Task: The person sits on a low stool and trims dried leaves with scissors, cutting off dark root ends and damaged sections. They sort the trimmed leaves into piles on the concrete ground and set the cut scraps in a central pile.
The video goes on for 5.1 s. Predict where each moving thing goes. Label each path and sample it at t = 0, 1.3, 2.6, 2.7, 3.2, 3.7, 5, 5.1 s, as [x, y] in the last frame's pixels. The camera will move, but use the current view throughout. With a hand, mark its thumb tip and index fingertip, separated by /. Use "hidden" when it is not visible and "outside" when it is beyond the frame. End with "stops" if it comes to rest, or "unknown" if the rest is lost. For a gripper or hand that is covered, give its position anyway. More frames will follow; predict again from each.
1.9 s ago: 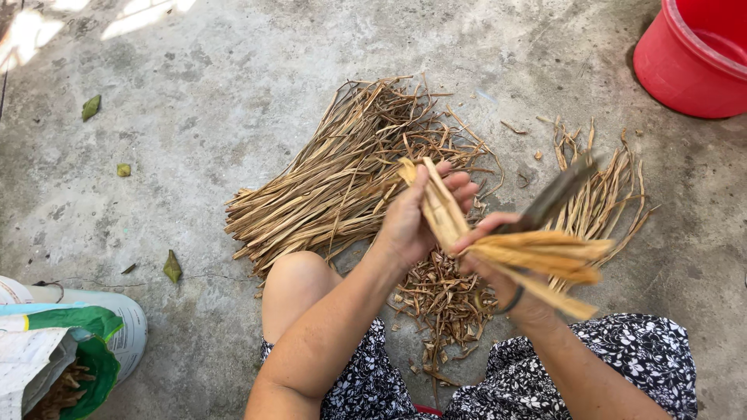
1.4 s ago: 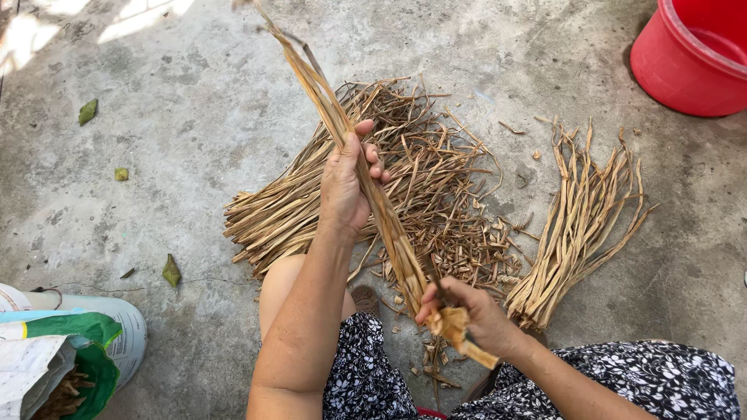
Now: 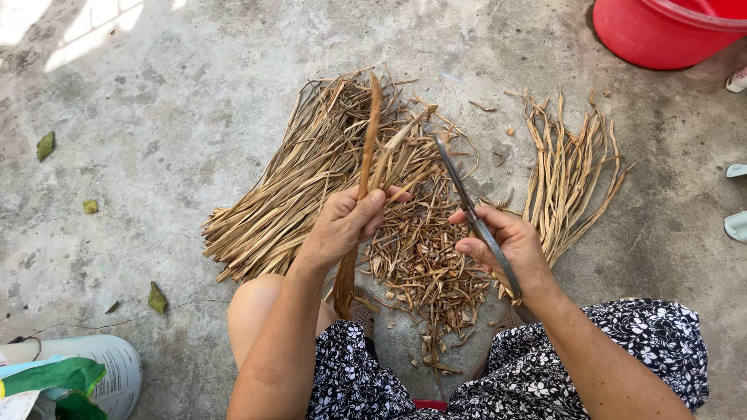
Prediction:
metal scissors: [472, 215] [471, 217] [458, 221] [455, 220] [486, 203] [486, 210] [444, 208] [470, 189]
small bunch of dried leaves: [360, 210] [346, 198] [365, 205] [365, 204] [363, 202] [396, 209] [419, 174] [454, 198]
left hand: [381, 193]/[401, 197] [342, 195]/[373, 216] [383, 214]/[398, 221] [383, 214]/[397, 221] [386, 209]/[400, 208] [406, 220]/[418, 224] [426, 183]/[415, 149] [455, 206]/[438, 153]
right hand: [459, 248]/[455, 218] [474, 236]/[444, 222] [439, 254]/[450, 205] [439, 254]/[451, 207] [452, 230]/[459, 196] [457, 236]/[460, 192] [418, 234]/[423, 209] [438, 219]/[443, 197]

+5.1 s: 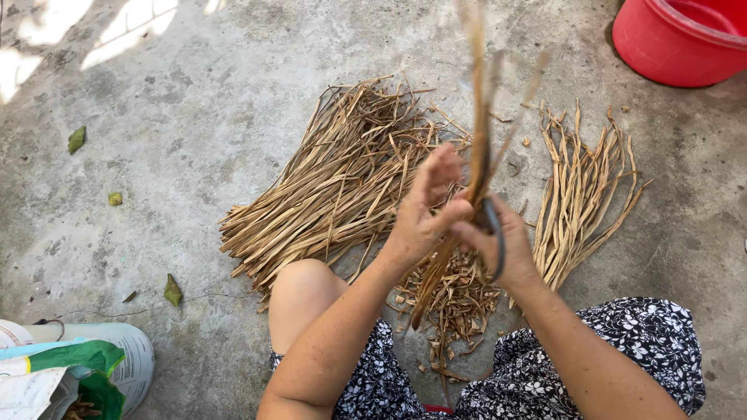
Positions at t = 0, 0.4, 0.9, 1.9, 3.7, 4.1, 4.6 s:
metal scissors: [486, 196] [669, 153] outside outside [669, 238] [660, 210] [654, 171]
small bunch of dried leaves: [469, 204] [585, 185] [474, 199] [563, 224] hidden hidden hidden
small bunch of dried leaves: hidden hidden hidden hidden hidden [355, 223] [317, 203]
left hand: [471, 211]/[456, 159] [496, 294]/[504, 275] [468, 233]/[476, 240] [577, 245]/[559, 226] [324, 247]/[320, 237] [332, 253]/[328, 250] [323, 225]/[317, 209]
right hand: [452, 224]/[458, 203] [614, 159]/[631, 140] outside outside [699, 232]/[676, 220] [670, 205]/[663, 193] [639, 180]/[632, 169]

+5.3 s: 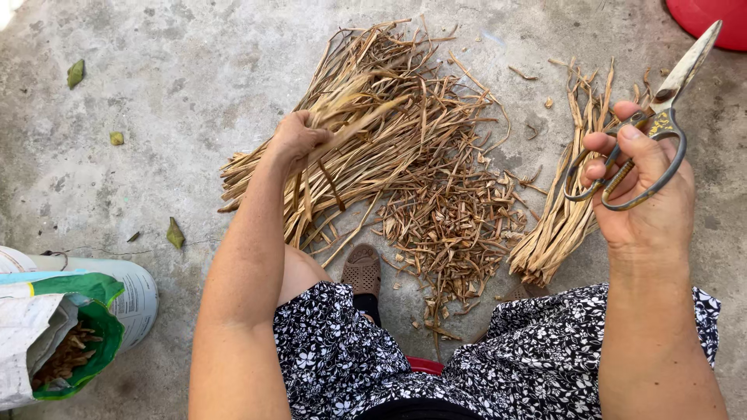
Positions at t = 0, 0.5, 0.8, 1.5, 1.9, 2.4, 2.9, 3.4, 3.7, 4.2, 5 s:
metal scissors: [654, 117] [613, 119] [489, 142] [477, 160] [484, 159] [499, 157] [492, 150] [578, 118] [530, 162] [478, 188] [533, 169]
small bunch of dried leaves: [323, 123] [288, 103] [367, 123] [456, 164] [471, 191] [471, 171] [431, 142] [413, 145] [371, 117] [400, 137] [420, 146]
left hand: [331, 135]/[327, 131] [284, 68]/[281, 59] [360, 85]/[364, 68] [404, 121]/[386, 93] [457, 189]/[481, 142] [453, 187]/[448, 177] [440, 163]/[447, 151] [431, 164]/[434, 159] [390, 125]/[393, 120] [420, 148]/[423, 144] [434, 170]/[442, 163]
right hand: [630, 131]/[628, 112] [575, 138]/[584, 114] [459, 179]/[477, 132] [451, 194]/[461, 161] [468, 181]/[464, 168] [514, 145]/[476, 148] [468, 185]/[480, 141] [536, 139]/[561, 109] [517, 171]/[508, 152] [491, 196]/[455, 195] [507, 185]/[513, 160]

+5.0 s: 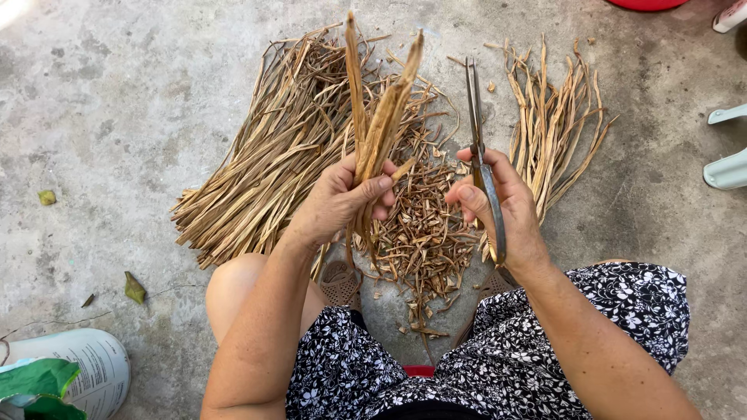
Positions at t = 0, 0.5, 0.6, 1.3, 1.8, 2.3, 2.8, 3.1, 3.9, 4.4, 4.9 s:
metal scissors: [481, 163] [533, 145] [514, 158] [499, 172] [467, 194] [477, 190] [467, 191] [471, 192] [486, 173] [500, 162] [479, 187]
small bunch of dried leaves: [369, 157] [373, 181] [368, 180] [366, 181] [363, 165] [353, 162] [365, 162] [379, 170] [381, 173] [377, 173] [379, 187]
left hand: [386, 180]/[394, 170] [384, 201]/[400, 195] [376, 197]/[394, 195] [366, 188]/[390, 199] [355, 167]/[375, 176] [345, 161]/[367, 169] [364, 174]/[371, 148] [377, 184]/[386, 159] [381, 186]/[385, 149] [386, 192]/[383, 152] [392, 206]/[378, 197]
right hand: [459, 185]/[461, 157] [500, 186]/[513, 127] [487, 201]/[499, 139] [478, 201]/[482, 165] [452, 234]/[454, 182] [460, 227]/[461, 179] [452, 225]/[452, 187] [450, 223]/[458, 181] [459, 213]/[473, 163] [473, 191]/[481, 161] [458, 208]/[467, 169]

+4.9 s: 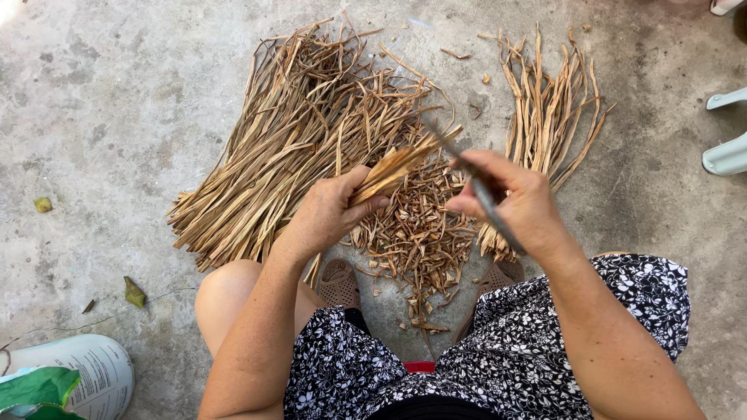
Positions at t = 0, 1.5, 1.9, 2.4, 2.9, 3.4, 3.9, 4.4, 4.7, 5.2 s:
metal scissors: [474, 181] [476, 178] [467, 162] [487, 138] [486, 143] [484, 201] [430, 267] [448, 246] [453, 205] [442, 207]
small bunch of dried leaves: [373, 184] [388, 186] [405, 184] [414, 181] [441, 174] [404, 183] [318, 156] [311, 165] [329, 152] [347, 161]
left hand: [387, 203]/[373, 194] [411, 203]/[413, 192] [424, 201]/[431, 195] [436, 209]/[437, 184] [435, 205]/[424, 162] [369, 125]/[394, 119] [290, 105]/[307, 97] [304, 115]/[317, 106] [348, 138]/[353, 134] [379, 163]/[380, 161]
right hand: [453, 202]/[461, 163] [452, 205]/[463, 154] [440, 196]/[451, 152] [443, 194]/[466, 123] [450, 168]/[467, 126] [432, 223]/[446, 191] [420, 287]/[408, 255] [444, 282]/[431, 234] [441, 244]/[444, 184] [426, 237]/[427, 193]

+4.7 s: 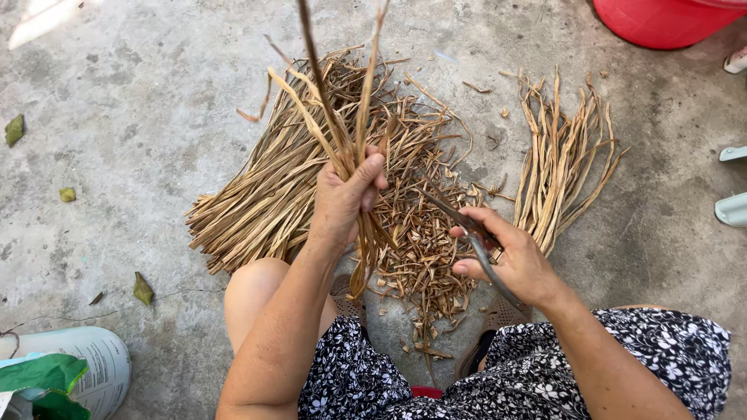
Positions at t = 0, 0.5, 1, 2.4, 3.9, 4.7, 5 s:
metal scissors: [470, 231] [459, 232] [506, 200] [523, 201] [532, 204] [504, 198] [487, 205]
small bunch of dried leaves: [356, 169] [373, 179] [351, 176] [334, 186] [336, 199] [334, 227] [313, 224]
left hand: [376, 158]/[381, 155] [404, 184]/[404, 183] [373, 181]/[385, 173] [354, 202]/[359, 190] [352, 216]/[357, 215] [344, 256]/[362, 251] [323, 250]/[340, 243]
right hand: [456, 269]/[463, 210] [441, 260]/[445, 217] [484, 237]/[488, 195] [496, 218]/[504, 193] [504, 229]/[505, 203] [487, 216]/[480, 201] [484, 225]/[464, 214]

